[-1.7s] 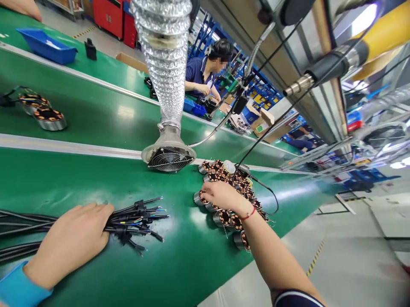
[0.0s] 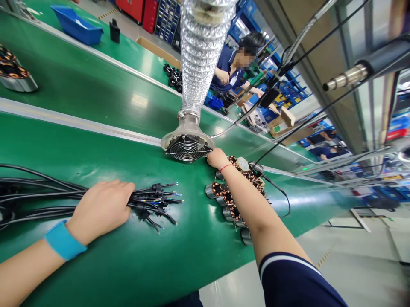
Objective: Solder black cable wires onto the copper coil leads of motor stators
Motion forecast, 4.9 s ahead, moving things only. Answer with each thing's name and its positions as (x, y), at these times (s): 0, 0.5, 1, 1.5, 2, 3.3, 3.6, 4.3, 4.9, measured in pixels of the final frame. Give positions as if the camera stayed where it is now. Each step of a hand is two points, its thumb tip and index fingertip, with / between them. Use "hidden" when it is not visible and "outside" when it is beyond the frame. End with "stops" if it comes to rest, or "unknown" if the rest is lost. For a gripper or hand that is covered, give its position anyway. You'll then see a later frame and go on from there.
bundle of black power cables: (51, 198) (47, 200) (26, 201) (13, 205) (19, 215) (61, 202) (62, 202) (56, 202) (62, 201)
left hand: (121, 200)/(125, 201) (121, 200)/(125, 201) (121, 200)/(124, 200) (130, 204)/(144, 189) (167, 190)/(167, 190) (164, 192)/(160, 190) (165, 190)/(161, 188) (165, 186)/(161, 189) (165, 185)/(161, 190)

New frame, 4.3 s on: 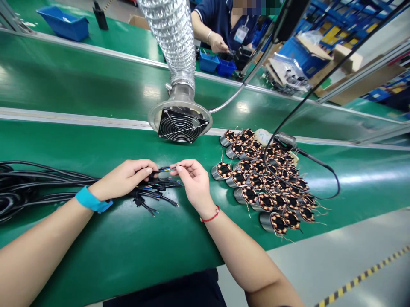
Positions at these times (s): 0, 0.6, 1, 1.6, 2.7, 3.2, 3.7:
bundle of black power cables: (38, 188) (42, 187) (43, 187) (39, 188) (19, 190) (17, 189) (5, 191)
left hand: (155, 169)/(156, 174) (154, 168)/(156, 174) (155, 169)/(157, 173) (156, 170)/(156, 176) (155, 176)/(157, 172) (134, 190)/(132, 193) (136, 178)/(132, 183)
right hand: (176, 166)/(177, 166) (175, 167)/(174, 168) (169, 173)/(167, 173) (176, 168)/(177, 169) (165, 176)/(164, 171) (182, 168)/(177, 166) (187, 166)/(183, 165)

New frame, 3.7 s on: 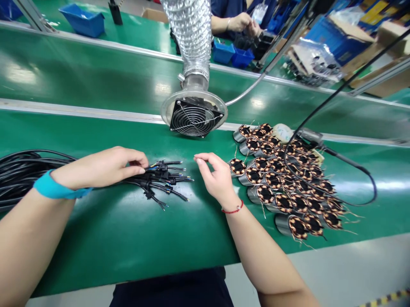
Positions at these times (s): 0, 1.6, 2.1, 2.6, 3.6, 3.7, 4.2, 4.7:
bundle of black power cables: (32, 175) hidden (126, 296) (145, 192) (149, 169) (146, 169) (126, 184) (128, 184)
clear plastic wrap strip: hidden hidden (121, 287) (164, 194) (172, 169) (172, 168) (141, 204) (146, 192)
right hand: (199, 160)/(194, 160) (179, 213)/(170, 179) outside/(216, 281) (172, 196)/(174, 182) (167, 185)/(173, 161) (167, 186)/(174, 164) (137, 222)/(147, 205) (140, 215)/(143, 221)

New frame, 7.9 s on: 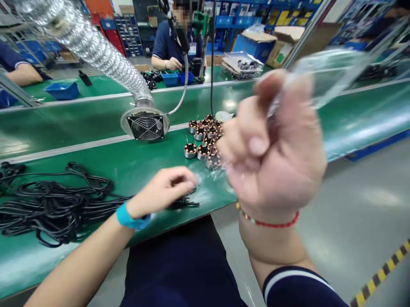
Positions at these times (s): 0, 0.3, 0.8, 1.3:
clear plastic wrap strip: (307, 81) (166, 223) (166, 188) (86, 89)
left hand: (193, 182)/(190, 182) (108, 174)/(119, 183) (169, 191)/(167, 192) (77, 102)/(63, 88)
right hand: (284, 88)/(226, 85) (152, 208)/(154, 197) (163, 164)/(158, 161) (135, 180)/(135, 160)

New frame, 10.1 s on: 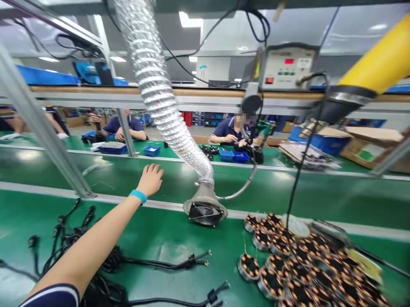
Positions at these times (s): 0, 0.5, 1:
bundle of black power cables: (102, 269) (102, 269) (107, 287)

